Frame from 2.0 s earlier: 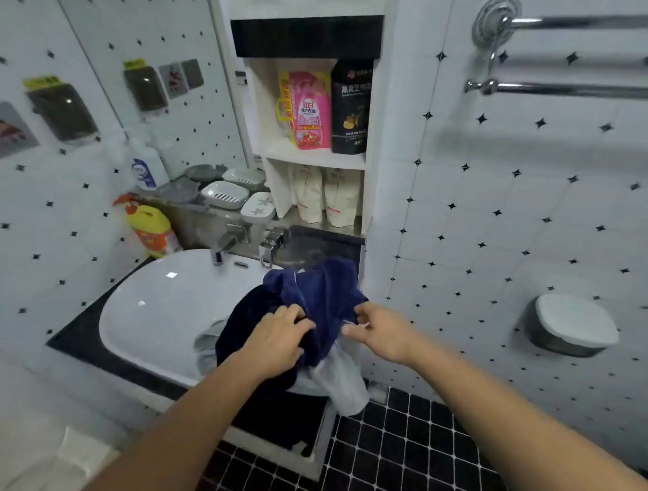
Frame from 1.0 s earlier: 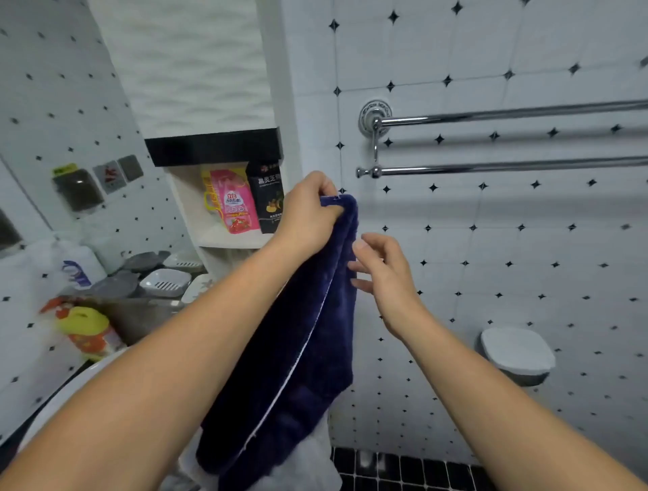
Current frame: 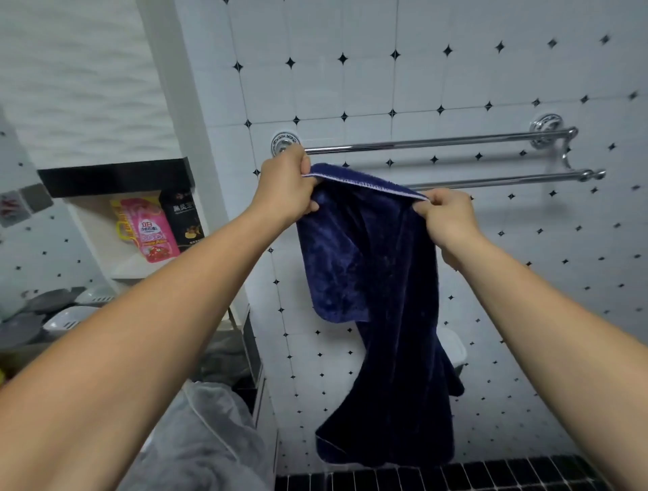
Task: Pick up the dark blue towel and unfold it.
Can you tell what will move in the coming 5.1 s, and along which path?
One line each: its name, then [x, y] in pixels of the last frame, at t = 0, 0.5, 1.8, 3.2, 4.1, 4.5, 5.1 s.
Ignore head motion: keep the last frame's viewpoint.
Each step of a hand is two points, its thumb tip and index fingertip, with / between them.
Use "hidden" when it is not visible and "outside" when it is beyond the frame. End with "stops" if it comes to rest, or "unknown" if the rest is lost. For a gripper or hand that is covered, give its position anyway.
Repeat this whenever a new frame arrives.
dark blue towel: [385, 309] [383, 335] [347, 354] [389, 335] [440, 315] [450, 319] [436, 316]
left hand: [309, 175]/[302, 173] [384, 230]/[368, 212] [363, 226]/[361, 229] [365, 274]/[358, 261] [374, 309]/[376, 270] [410, 354]/[410, 320] [390, 317]/[388, 312]
right hand: [418, 207]/[410, 205] [389, 225]/[383, 225] [360, 239]/[356, 220] [394, 223]/[397, 223] [449, 179]/[446, 177] [465, 171]/[464, 167] [468, 165]/[467, 162]

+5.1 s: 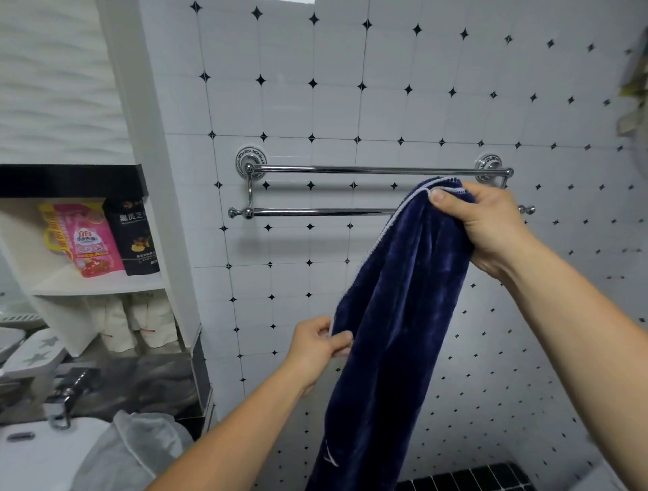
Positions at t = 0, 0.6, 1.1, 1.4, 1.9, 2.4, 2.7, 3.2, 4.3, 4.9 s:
dark blue towel: [397, 339] [381, 358] [342, 382] [323, 381] [335, 369] [364, 377] [341, 366] [311, 353] [342, 385] [333, 396]
left hand: [351, 339]/[349, 333] [307, 241]/[321, 249] [354, 255]/[360, 267] [328, 250]/[340, 259] [342, 271]/[341, 256] [332, 272]/[351, 264] [312, 237]/[326, 229] [256, 219]/[269, 211] [243, 260]/[250, 260] [227, 268]/[234, 268]
right hand: [428, 197]/[428, 195] [434, 236]/[446, 236] [354, 250]/[357, 248] [334, 276]/[330, 252] [331, 251]/[340, 258] [340, 256]/[355, 271] [359, 333]/[362, 327] [411, 355]/[421, 352] [413, 280]/[439, 288] [418, 301]/[448, 303]

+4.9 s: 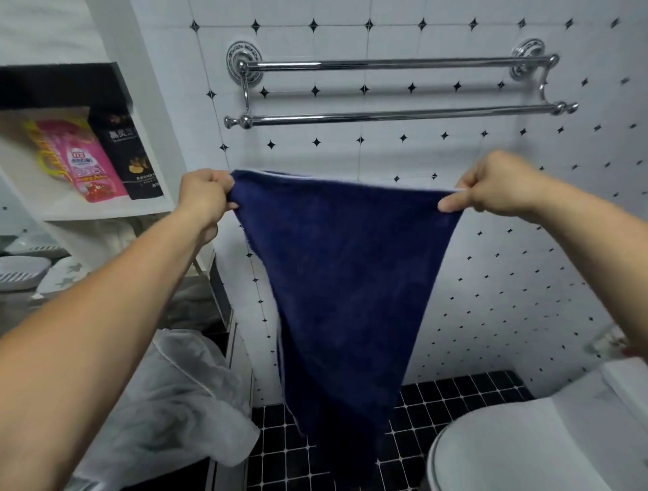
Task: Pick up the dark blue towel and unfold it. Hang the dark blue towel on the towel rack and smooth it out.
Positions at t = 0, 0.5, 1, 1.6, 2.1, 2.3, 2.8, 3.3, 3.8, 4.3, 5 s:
dark blue towel: [344, 304] [338, 309] [370, 285] [390, 282] [356, 233] [355, 213] [366, 151] [379, 121] [373, 132] [375, 118] [374, 116]
left hand: [230, 184]/[236, 183] [235, 181]/[241, 184] [247, 178]/[255, 183] [281, 209]/[281, 204] [269, 157]/[272, 165] [274, 141]/[279, 139] [281, 73]/[280, 59] [279, 47]/[275, 42] [287, 68]/[276, 50] [287, 64]/[278, 59] [286, 64]/[278, 79]
right hand: [434, 209]/[467, 208] [414, 206]/[439, 207] [467, 198]/[485, 202] [465, 193]/[482, 199] [436, 161]/[437, 161] [434, 139]/[436, 140] [450, 63]/[458, 55] [472, 28]/[467, 30] [446, 55]/[469, 41] [462, 58]/[473, 21] [442, 60]/[466, 44]

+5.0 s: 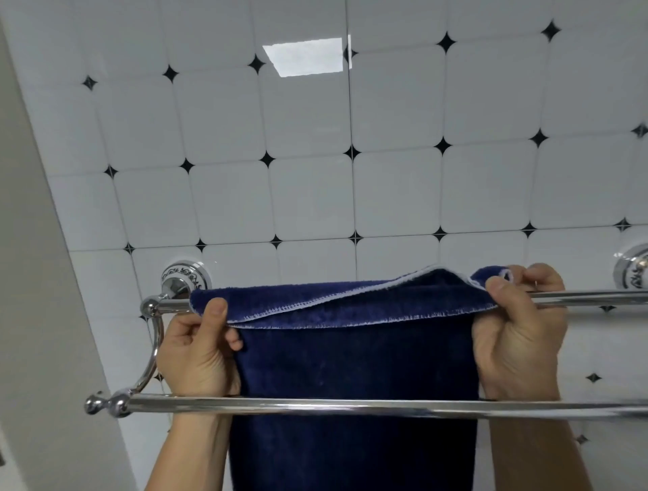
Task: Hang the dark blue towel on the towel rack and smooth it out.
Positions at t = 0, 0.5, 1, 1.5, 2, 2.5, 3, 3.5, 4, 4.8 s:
dark blue towel: [354, 393] [359, 392] [358, 389] [343, 387] [332, 420] [335, 441] [330, 461] [321, 468] [357, 461] [388, 470]
left hand: [215, 301]/[203, 320] [214, 296]/[222, 330] [215, 307]/[221, 323] [222, 380]/[214, 410] [232, 385]/[228, 411] [223, 413]/[202, 432] [226, 480]/outside outside/[220, 460] [222, 388]/[220, 360] [277, 419]/[274, 401]
right hand: [481, 283]/[522, 270] [497, 277]/[492, 328] [486, 292]/[464, 325] [476, 395]/[463, 427] [536, 332]/[511, 382] [493, 406]/[504, 425] outside [477, 413]/[468, 386] [518, 363]/[506, 351] [537, 417]/[525, 395]

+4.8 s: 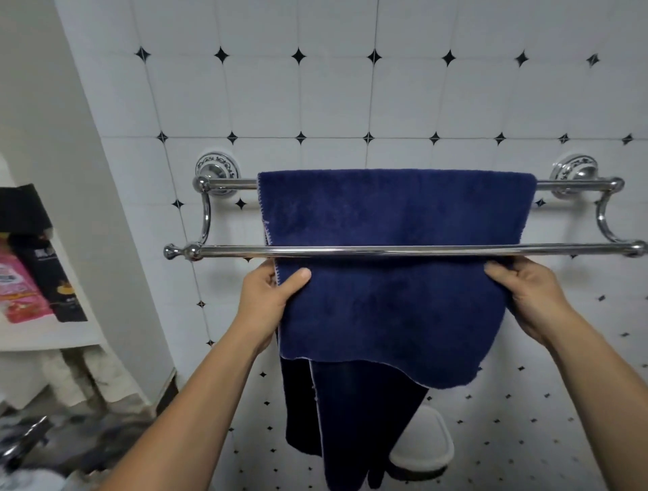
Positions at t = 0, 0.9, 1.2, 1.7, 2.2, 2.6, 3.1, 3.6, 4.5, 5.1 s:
dark blue towel: [387, 299] [361, 302] [366, 307] [369, 305] [379, 309] [371, 308] [382, 299] [385, 302] [387, 305] [387, 308]
left hand: [307, 272]/[303, 261] [277, 352]/[273, 336] [219, 200]/[219, 215] [254, 184]/[249, 189] [268, 168]/[281, 183] [266, 178]/[280, 182] [265, 169]/[267, 173] [278, 195]/[270, 201] [285, 220]/[264, 222] [262, 203]/[275, 193]
right hand: [485, 265]/[477, 258] [457, 360]/[454, 350] [543, 189]/[543, 220] [487, 201]/[492, 205] [487, 176]/[509, 175] [489, 170]/[480, 175] [560, 145]/[553, 156] [505, 190]/[506, 199] [500, 229]/[517, 226] [317, 181]/[303, 160]

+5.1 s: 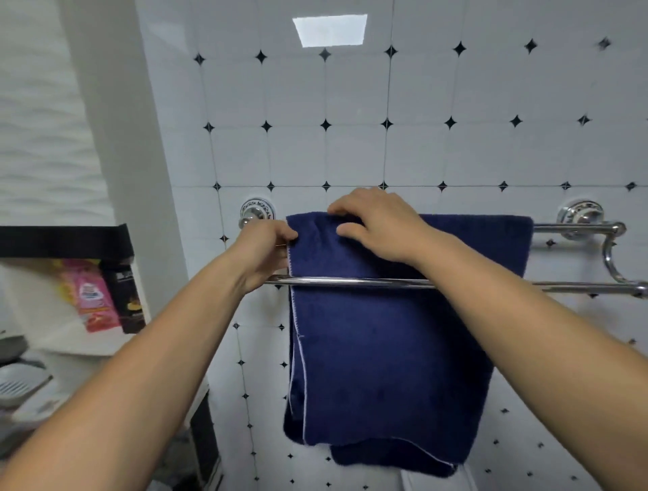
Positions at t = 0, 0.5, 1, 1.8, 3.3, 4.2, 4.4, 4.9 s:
dark blue towel: [397, 334] [388, 323] [383, 327] [395, 338] [390, 325] [384, 328] [384, 330] [391, 330]
left hand: [292, 241]/[303, 233] [304, 231]/[304, 235] [301, 229]/[299, 225] [304, 271]/[291, 253] [302, 217]/[300, 221] [296, 227]/[288, 224] [300, 237]/[290, 233] [297, 227]/[287, 224]
right hand: [337, 224]/[326, 206] [307, 191]/[310, 188] [483, 219]/[488, 223] [525, 271]/[549, 278] [432, 220]/[436, 222] [531, 234]/[536, 229] [530, 220]/[536, 232] [525, 221]/[539, 234]

